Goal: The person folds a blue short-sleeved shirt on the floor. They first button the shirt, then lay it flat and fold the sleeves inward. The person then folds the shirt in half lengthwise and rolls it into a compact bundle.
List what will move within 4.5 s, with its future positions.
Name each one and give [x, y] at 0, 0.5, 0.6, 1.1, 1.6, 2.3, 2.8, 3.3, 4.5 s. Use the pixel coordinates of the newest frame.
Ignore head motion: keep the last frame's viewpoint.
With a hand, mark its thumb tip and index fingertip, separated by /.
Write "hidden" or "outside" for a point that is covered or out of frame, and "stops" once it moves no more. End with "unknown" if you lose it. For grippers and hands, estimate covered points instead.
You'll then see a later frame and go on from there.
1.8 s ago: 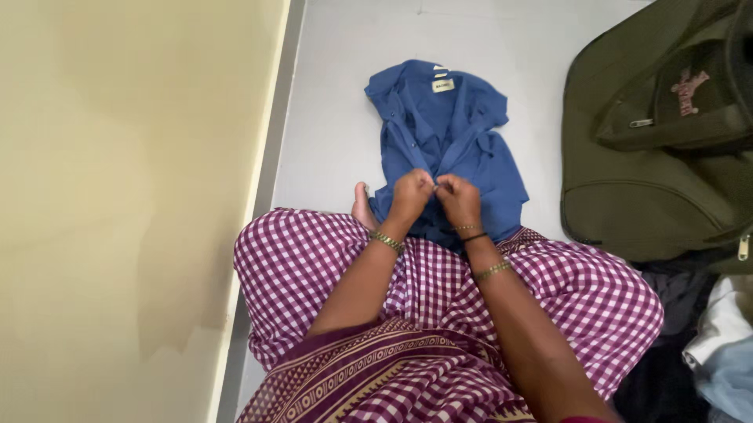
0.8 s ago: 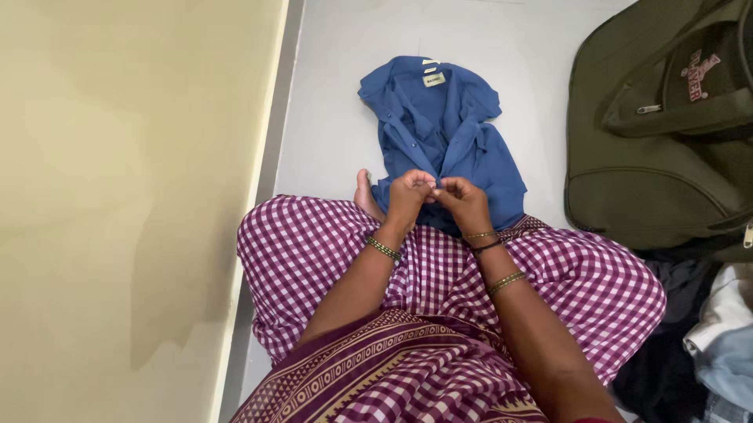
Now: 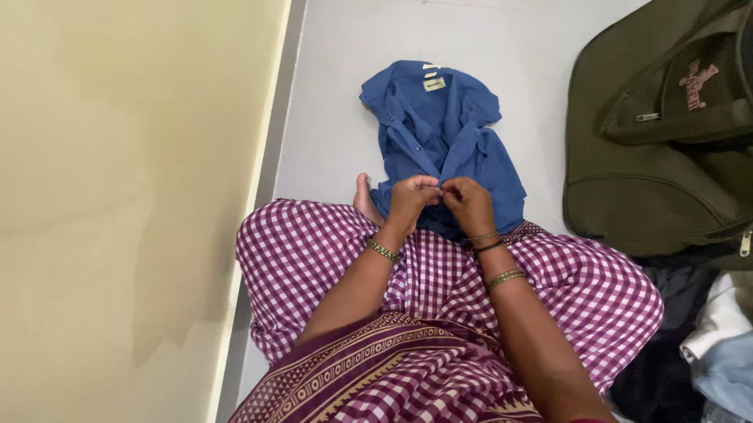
blue short-sleeved shirt: [442, 146] [442, 145] [442, 144] [441, 142] [443, 143] [436, 142] [437, 141] [442, 161] [440, 161]
left hand: [436, 189]/[437, 183] [431, 188]/[429, 186] [431, 190]/[428, 186] [428, 183]/[419, 174] [432, 190]/[427, 183] [399, 147]/[380, 155] [400, 148]/[388, 159] [432, 189]/[431, 183] [435, 189]/[427, 194]
right hand: [444, 192]/[445, 186] [440, 196]/[442, 190] [440, 196]/[441, 191] [440, 184]/[439, 185] [442, 187]/[440, 193] [433, 145]/[437, 125] [470, 145]/[486, 134] [442, 188]/[445, 184] [445, 189]/[441, 184]

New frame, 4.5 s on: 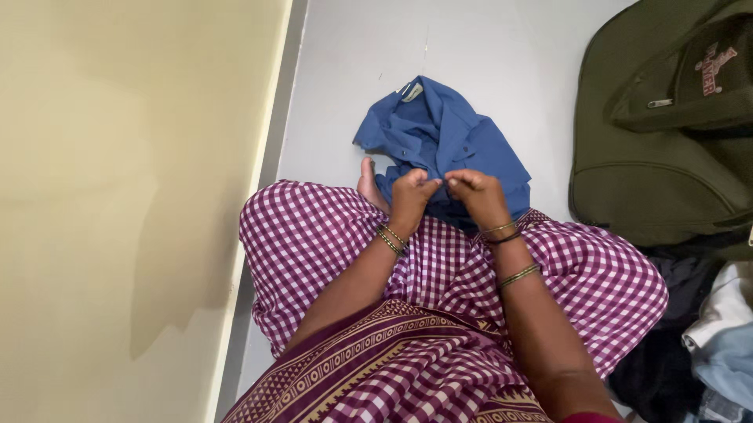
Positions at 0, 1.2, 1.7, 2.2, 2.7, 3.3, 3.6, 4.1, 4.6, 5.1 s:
left hand: [439, 181]/[431, 185] [437, 192]/[427, 197] [440, 186]/[430, 192] [438, 186]/[429, 192] [441, 184]/[435, 190] [440, 185]/[433, 190] [432, 195]/[425, 199] [369, 157]/[390, 162] [417, 159]/[414, 164] [436, 183]/[432, 190]
right hand: [450, 180]/[446, 175] [444, 197]/[444, 193] [446, 187]/[446, 186] [449, 189]/[448, 182] [452, 179]/[449, 181] [448, 183]/[449, 181] [450, 183]/[450, 183] [448, 145]/[453, 149] [462, 148]/[468, 147] [452, 182]/[470, 165]

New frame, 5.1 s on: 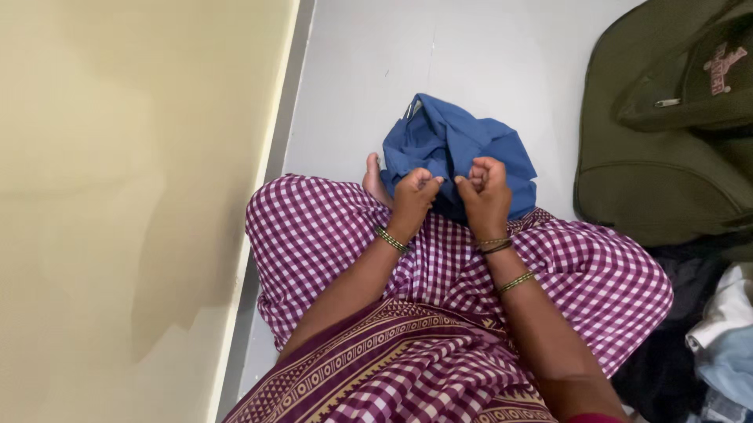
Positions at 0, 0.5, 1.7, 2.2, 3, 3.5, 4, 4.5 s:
blue short-sleeved shirt: [456, 157] [458, 159] [458, 159] [459, 160] [457, 160] [457, 160] [459, 178] [468, 173]
left hand: [441, 179]/[437, 186] [439, 181]/[433, 184] [440, 187]/[441, 193] [437, 184]/[433, 190] [443, 184]/[437, 192] [443, 185]/[435, 192] [460, 218]/[455, 214] [421, 165]/[396, 165]
right hand: [458, 178]/[476, 161] [449, 186]/[465, 157] [446, 192]/[458, 153] [446, 193]/[462, 159] [454, 180]/[473, 158] [452, 181]/[465, 164] [463, 155]/[480, 134] [516, 147]/[526, 141]

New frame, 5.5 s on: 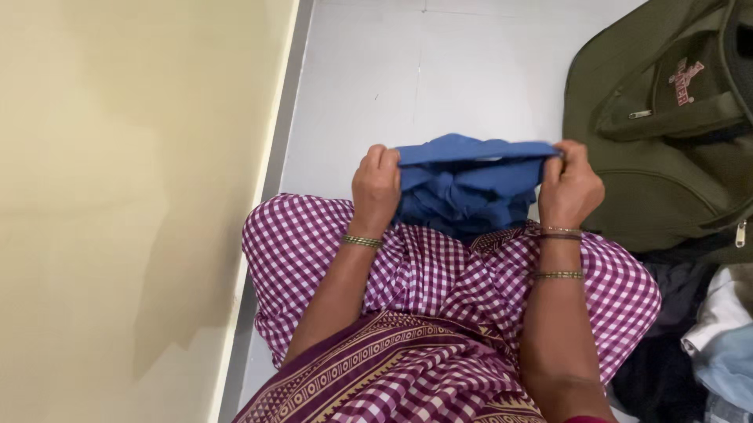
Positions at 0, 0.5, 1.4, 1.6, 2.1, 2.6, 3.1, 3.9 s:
blue short-sleeved shirt: [468, 183] [491, 106] [523, 52] [475, 69] [433, 106] [431, 106] [435, 107] [441, 110]
olive green duffel bag: [661, 132] [661, 132] [661, 132] [661, 132] [663, 128] [672, 126] [701, 126] [701, 126]
left hand: [394, 163]/[396, 157] [406, 60]/[402, 25] unknown
right hand: [558, 150]/[560, 142] [646, 50]/[669, 15] [644, 53]/[655, 25] [656, 19]/outside [577, 183]/[580, 151] [604, 159]/[634, 140] [484, 205]/[480, 182] [548, 200]/[547, 194]

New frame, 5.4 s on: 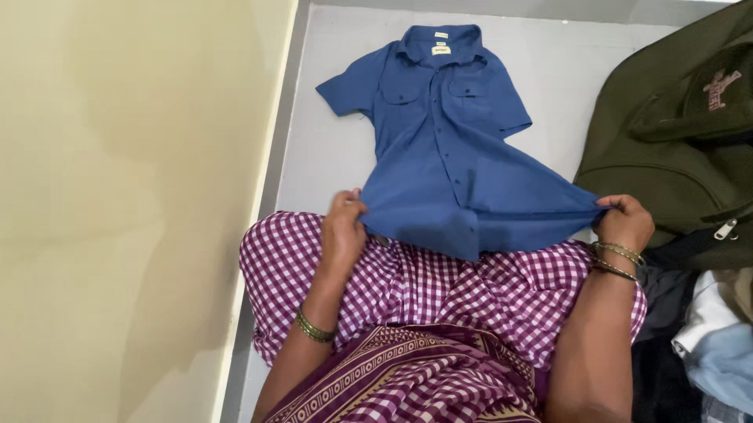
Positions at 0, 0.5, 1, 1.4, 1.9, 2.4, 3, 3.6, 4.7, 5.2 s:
blue short-sleeved shirt: [447, 147] [449, 151] [450, 140] [460, 140] [474, 163] [459, 161] [429, 148] [470, 108] [458, 80] [443, 123]
left hand: [354, 218]/[363, 209] [400, 237]/[411, 234] [408, 195]/[405, 185] [387, 155]/[393, 163] [374, 131]/[376, 145] [324, 66]/[336, 79] [289, 48]/[299, 64] [290, 6]/[299, 20] outside [329, 185]/[312, 175]
right hand: [612, 216]/[602, 202] [536, 221]/[542, 195] [510, 215]/[510, 203] [541, 244]/[538, 233] [630, 232]/[629, 222] [611, 186]/[638, 181] [609, 161]/[619, 151] [562, 168]/[565, 161] outside [502, 179]/[503, 169]

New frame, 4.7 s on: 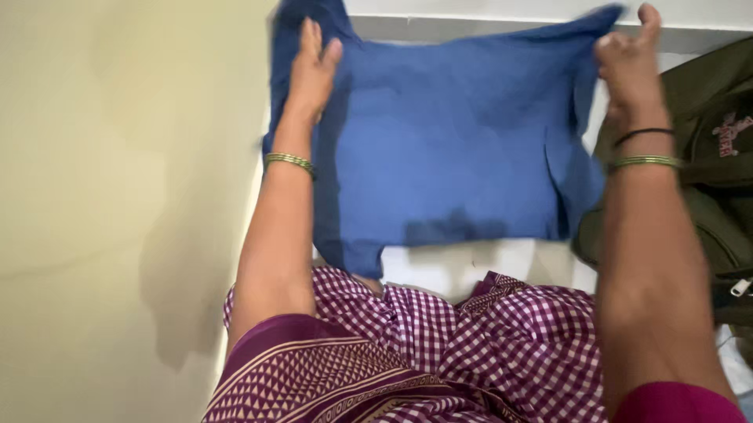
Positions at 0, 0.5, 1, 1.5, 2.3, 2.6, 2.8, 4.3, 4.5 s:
blue short-sleeved shirt: [441, 141] [431, 173] [431, 177] [427, 184] [431, 173] [439, 175] [434, 173] [425, 171] [427, 166]
olive green duffel bag: [688, 174] [688, 174] [688, 174] [688, 174] [688, 174] [688, 174] [688, 174] [639, 206] [641, 214]
left hand: [337, 43]/[312, 20] [314, 241]/[297, 229] [341, 223]/[343, 225] [307, 216]/[301, 212] [310, 211]/[310, 203] [375, 234]/[379, 225] [374, 227]/[375, 222] [365, 231]/[349, 191] [359, 235]/[348, 192]
right hand: [601, 51]/[635, 19] [495, 229]/[496, 217] [413, 302]/[414, 294] [395, 291]/[384, 280] [428, 225]/[431, 221] [411, 237]/[424, 220] [412, 239]/[423, 222] [580, 230]/[605, 206] [602, 230]/[633, 213]

